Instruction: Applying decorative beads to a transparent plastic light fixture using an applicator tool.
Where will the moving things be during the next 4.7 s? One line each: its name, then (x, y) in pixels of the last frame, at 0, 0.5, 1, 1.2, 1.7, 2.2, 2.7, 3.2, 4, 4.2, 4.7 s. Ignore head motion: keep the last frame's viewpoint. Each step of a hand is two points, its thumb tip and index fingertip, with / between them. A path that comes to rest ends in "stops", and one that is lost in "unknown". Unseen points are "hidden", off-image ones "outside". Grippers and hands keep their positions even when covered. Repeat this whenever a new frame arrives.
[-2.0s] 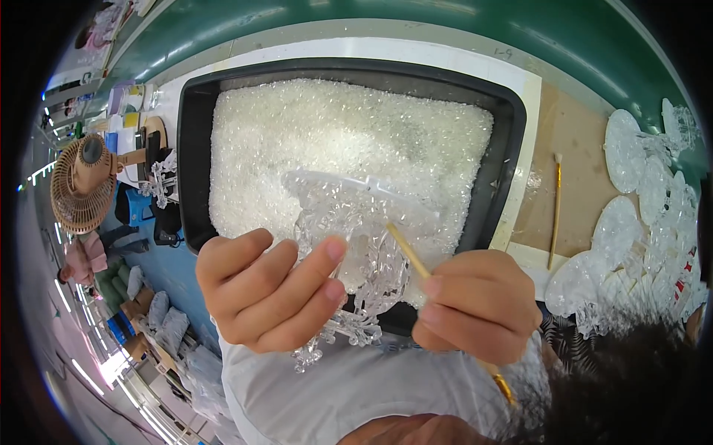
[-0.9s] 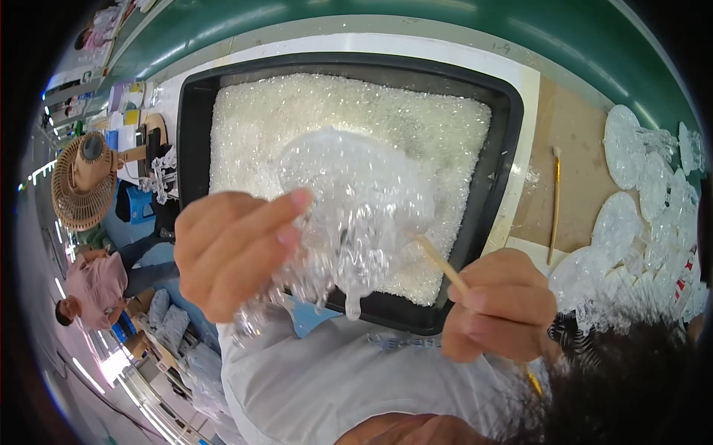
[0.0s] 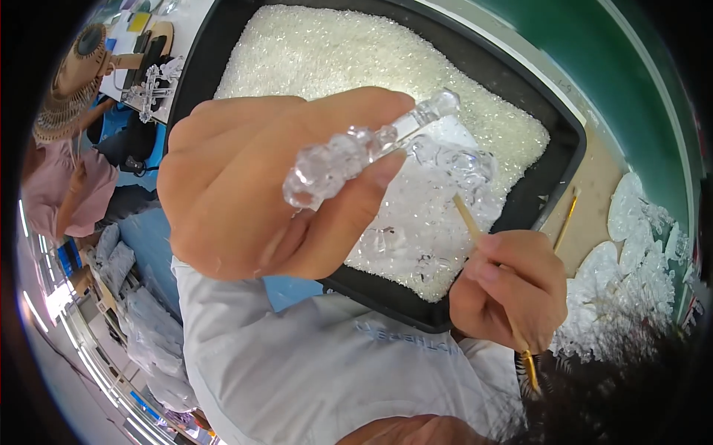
clear plastic cross ornament with oval base: (414, 178) (415, 177) (421, 185) (440, 176) (426, 184) (403, 180) (389, 174) (385, 179) (395, 181) (393, 183) (387, 178)
wooden applicator brush with gold ferrule: (499, 284) (486, 265) (486, 265) (485, 263) (483, 288) (486, 303) (487, 297) (476, 311) (475, 303) (482, 307) (482, 303)
left hand: (362, 152)/(369, 114) (352, 150)/(366, 105) (298, 141)/(326, 122) (306, 143)/(347, 117) (330, 139)/(355, 96) (372, 211)/(387, 168) (335, 174)/(324, 131) (336, 173)/(317, 119) (278, 168)/(312, 133) (297, 169)/(308, 135) (327, 160)/(301, 110)
right hand: (473, 257)/(485, 265) (461, 247)/(473, 251) (474, 253)/(481, 264) (474, 248)/(478, 256) (460, 297)/(485, 302) (451, 319)/(477, 316) (447, 311)/(474, 306) (439, 324)/(465, 320) (437, 312)/(465, 310) (438, 312)/(468, 309) (436, 303)/(477, 302)

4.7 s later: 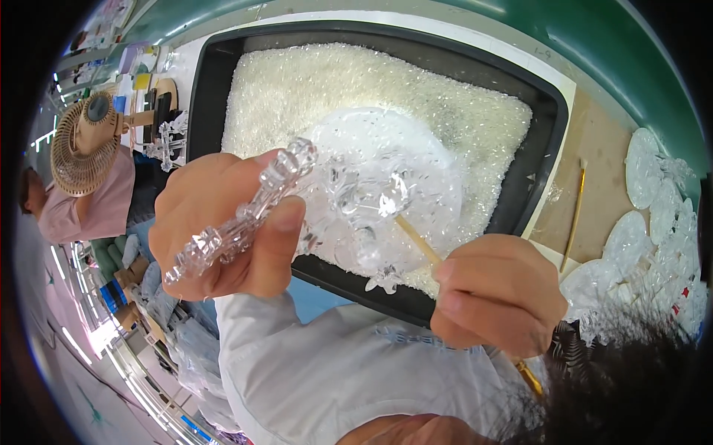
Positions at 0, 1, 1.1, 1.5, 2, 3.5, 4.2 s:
wooden applicator brush with gold ferrule: (468, 298) (459, 302) (474, 294) (471, 301) (471, 303) stops
left hand: (293, 190)/(261, 157) (306, 192)/(272, 158) (309, 193)/(277, 157) (300, 202)/(269, 166) (287, 201)/(251, 161) (300, 197)/(270, 163) (288, 175)/(253, 149)
right hand: (426, 301)/(453, 298) (429, 297)/(443, 297) (437, 297)/(454, 296) (433, 325)/(457, 310) (434, 322)/(461, 312) (434, 331)/(464, 315) (436, 321)/(459, 310)

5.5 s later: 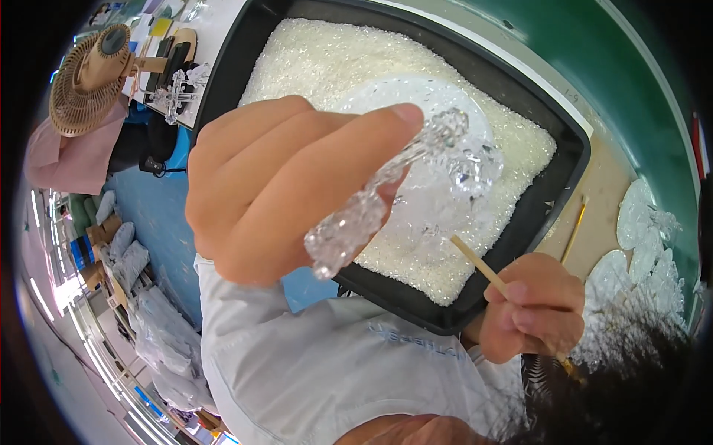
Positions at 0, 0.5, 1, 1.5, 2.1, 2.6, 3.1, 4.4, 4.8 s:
clear plastic cross ornament with oval base: (423, 167) (433, 148) (432, 167) (436, 188) (455, 197) (454, 195) (454, 196) (433, 181) (431, 196)
wooden applicator brush with gold ferrule: (515, 300) (532, 295) (519, 293) (508, 293) (509, 295) (502, 301) (506, 297) (547, 282) (507, 291)
left hand: (383, 158)/(388, 109) (391, 143)/(403, 63) (387, 159)/(388, 93) (412, 186)/(406, 136) (405, 190)/(426, 157) (399, 191)/(419, 149) (403, 194)/(424, 147) (376, 171)/(371, 91) (385, 188)/(401, 124)
right hand: (494, 316)/(518, 315) (510, 298)/(531, 300) (486, 262)/(501, 266) (484, 275)/(499, 279) (485, 268)/(498, 273) (479, 270)/(488, 277) (477, 268)/(488, 272) (536, 292)/(558, 282) (476, 260)/(496, 259)

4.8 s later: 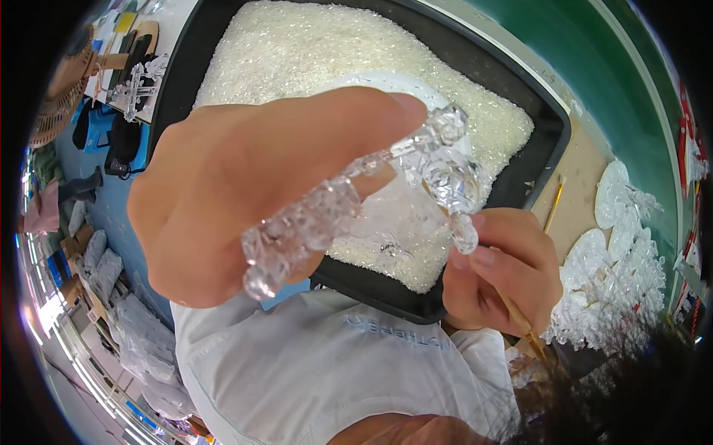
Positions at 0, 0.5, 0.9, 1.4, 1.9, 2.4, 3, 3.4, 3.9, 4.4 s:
clear plastic cross ornament with oval base: (401, 178) (401, 179) (396, 156) (397, 149) (384, 151) (366, 145) (349, 152) (341, 154) stops
wooden applicator brush with gold ferrule: (490, 278) (488, 274) (482, 282) (486, 295) (494, 286) (494, 290) (498, 287) (503, 291) (504, 290) (506, 283)
left hand: (348, 173)/(363, 96) (348, 165)/(360, 86) (330, 132)/(318, 48) (341, 132)/(300, 46) (312, 120)/(278, 37) (301, 110)/(251, 40) (276, 119)/(227, 64) (247, 138)/(175, 90) unknown
right hand: (453, 246)/(476, 244) (452, 258)/(484, 260) (466, 276)/(494, 284) (452, 279)/(485, 286) (463, 280)/(498, 283) (457, 284)/(499, 288) (467, 278)/(503, 288) (477, 278)/(515, 289) (475, 277)/(513, 288) (472, 271)/(513, 281)

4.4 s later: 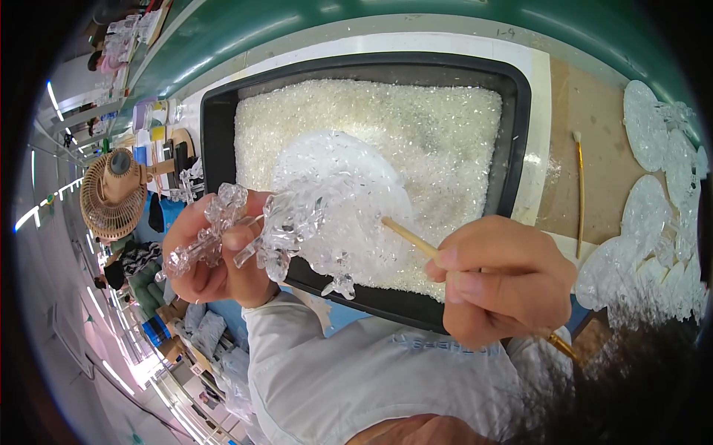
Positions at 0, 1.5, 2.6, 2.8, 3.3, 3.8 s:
clear plastic cross ornament with oval base: (306, 211) (302, 215) (293, 207) (308, 216) (315, 240) (316, 250)
wooden applicator brush with gold ferrule: (479, 285) (480, 306) (488, 271) (503, 275) (506, 298) (497, 297)
left hand: (235, 230)/(195, 209) (227, 227)/(183, 222) (248, 202)/(216, 163) (242, 223)/(212, 187) (266, 264)/(209, 258) (278, 297)/(221, 337)
right hand: (452, 278)/(466, 284) (447, 298)/(465, 305) (486, 275)/(500, 267) (493, 292)/(516, 276) (488, 314)/(521, 303) (456, 325)/(494, 303)

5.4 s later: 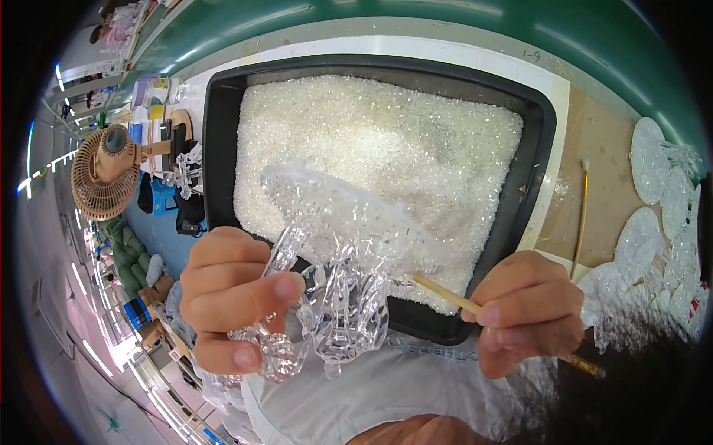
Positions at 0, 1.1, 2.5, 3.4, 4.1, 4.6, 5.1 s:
clear plastic cross ornament with oval base: (338, 265) (337, 188) (356, 184) (346, 187) (351, 190) (347, 190) (343, 191)
wooden applicator brush with gold ferrule: (509, 325) (536, 304) (514, 289) (515, 295) (526, 297) (517, 293) (508, 291)
left hand: (289, 314)/(247, 364) (273, 176)/(230, 153) (261, 189)/(220, 173) (261, 192)/(219, 177) (267, 194)/(227, 179) stops
right hand: (474, 338)/(507, 336) (528, 305)/(547, 304) (495, 288)/(516, 294) (493, 286)/(513, 290) (497, 285)/(517, 290) (480, 287)/(506, 290) (477, 289)/(499, 291)

